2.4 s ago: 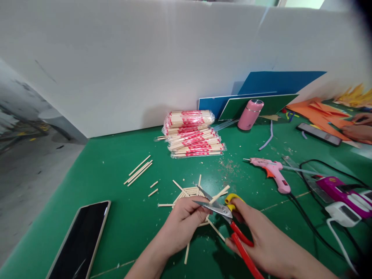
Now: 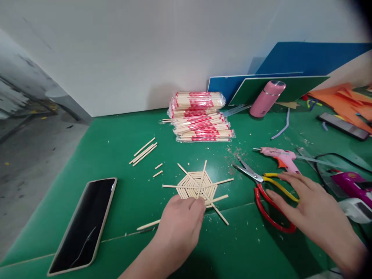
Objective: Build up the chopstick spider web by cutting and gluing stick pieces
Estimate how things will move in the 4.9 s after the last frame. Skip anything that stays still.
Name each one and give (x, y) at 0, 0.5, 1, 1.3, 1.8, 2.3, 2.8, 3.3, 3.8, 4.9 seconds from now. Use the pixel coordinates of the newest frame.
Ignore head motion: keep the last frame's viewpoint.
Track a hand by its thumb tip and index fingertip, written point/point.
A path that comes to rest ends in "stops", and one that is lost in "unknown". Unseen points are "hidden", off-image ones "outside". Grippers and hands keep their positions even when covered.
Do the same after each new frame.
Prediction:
long wooden chopstick: (157, 222) (157, 230) (158, 234) (160, 241) (132, 209) (133, 206) (145, 203) stops
short chopstick piece: (217, 200) (207, 211) (208, 208) (209, 208) (231, 194) (220, 204) (210, 225) (205, 225) (200, 213) (204, 208)
left hand: (200, 209)/(205, 211) (198, 218)/(202, 224) (198, 214)/(203, 222) (204, 218)/(207, 229) (173, 207)/(172, 207) (167, 217)/(171, 212) (205, 227)/(210, 229) (200, 227)/(203, 233) (195, 219)/(197, 219) (194, 220)/(200, 218)
right hand: (270, 192)/(274, 180) (214, 213)/(205, 210) (213, 210)/(207, 212) (214, 210)/(212, 218) (236, 199)/(230, 195) (223, 208)/(223, 208) (213, 222)/(211, 225) (213, 227)/(207, 225) (209, 214)/(205, 214) (213, 209)/(210, 206)

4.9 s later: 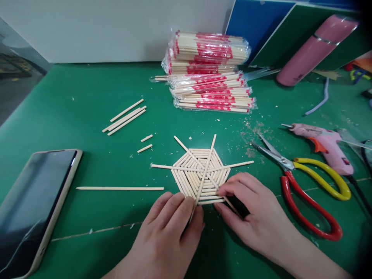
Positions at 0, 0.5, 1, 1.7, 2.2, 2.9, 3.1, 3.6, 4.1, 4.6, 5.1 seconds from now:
short chopstick piece: (210, 201) (211, 201) (210, 201) (212, 201) (212, 200) (213, 203) (216, 221) (223, 227) (225, 214) (225, 236) hidden
left hand: (195, 219)/(203, 214) (199, 221)/(203, 213) (198, 220)/(203, 213) (197, 223)/(204, 211) (200, 222)/(205, 211) (192, 227)/(193, 239) (208, 254)/(221, 249) outside/(235, 269) (208, 217)/(208, 218) (211, 236)/(216, 229) (202, 208)/(211, 198)
right hand: (223, 203)/(219, 199) (219, 203)/(219, 199) (219, 203)/(220, 199) (221, 203)/(221, 198) (222, 201)/(222, 198) (227, 210)/(230, 196) (230, 247)/(220, 225) (296, 223)/(297, 251) outside (295, 196)/(289, 182) (236, 209)/(227, 208)

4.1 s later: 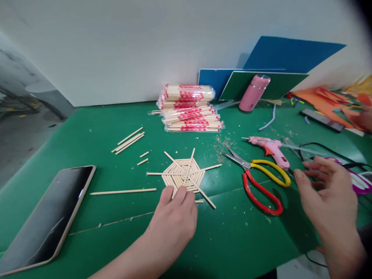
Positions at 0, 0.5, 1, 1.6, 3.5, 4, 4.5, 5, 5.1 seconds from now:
pink hot glue gun: (270, 147) (270, 147) (270, 147) (270, 147) (243, 178) (238, 186) (233, 194) stops
short chopstick piece: (199, 201) (196, 212) hidden hidden (214, 237) (215, 238) (204, 243) (181, 218) (182, 218)
left hand: (188, 207)/(190, 209) (188, 215)/(193, 214) (184, 200)/(191, 194) (184, 200)/(192, 195) (211, 244)/(208, 237) (213, 240)/(209, 239) (198, 243)/(201, 242) (178, 220)/(175, 228) (178, 220)/(176, 228)
right hand: (296, 173)/(314, 159) (243, 183)/(240, 175) (207, 198)/(202, 199) (206, 197)/(203, 200) (245, 198)/(244, 205) unknown

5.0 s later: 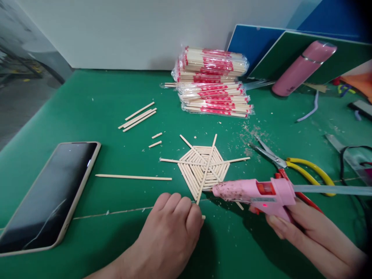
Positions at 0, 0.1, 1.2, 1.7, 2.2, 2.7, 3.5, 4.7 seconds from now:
pink hot glue gun: (262, 195) (260, 196) (261, 196) (262, 196) (261, 194) (266, 195) (272, 197) (271, 198)
right hand: (271, 225)/(263, 215) (271, 227)/(262, 215) (267, 225)/(257, 217) (269, 224)/(258, 215) (268, 224)/(257, 214) (269, 223)/(260, 214) (278, 227)/(267, 215) (277, 230)/(270, 224)

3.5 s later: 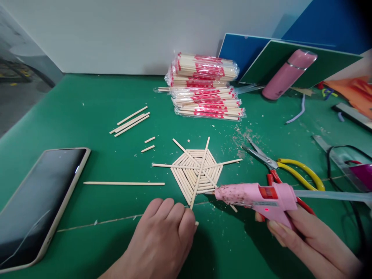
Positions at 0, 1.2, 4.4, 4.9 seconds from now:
pink hot glue gun: (263, 199) (261, 200) hidden (318, 162)
right hand: (271, 229)/(261, 218) (270, 232)/(264, 227) unknown

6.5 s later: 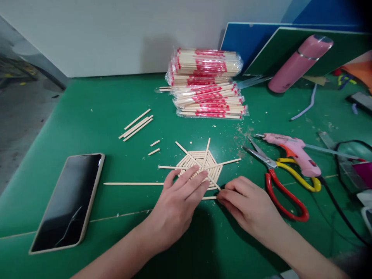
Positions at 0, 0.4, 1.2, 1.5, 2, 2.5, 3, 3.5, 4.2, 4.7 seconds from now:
short chopstick piece: (209, 198) (208, 197) (208, 194) (209, 193) (211, 191) (212, 191) stops
left hand: (193, 196)/(212, 184) (194, 188)/(216, 183) (197, 188)/(216, 184) (197, 188)/(216, 183) (201, 194)/(219, 185) (208, 194)/(219, 185) (207, 193)/(218, 185) (206, 195)/(217, 185) (211, 192)/(217, 185) (211, 192)/(217, 184)
right hand: (224, 199)/(218, 200) (224, 198)/(218, 198) (223, 195)/(217, 196) (223, 194)/(217, 197) (221, 193)/(222, 191) (221, 192)/(222, 189) (220, 191)/(221, 189) (219, 191)/(221, 189) (229, 194)/(227, 200) (227, 194)/(224, 199)

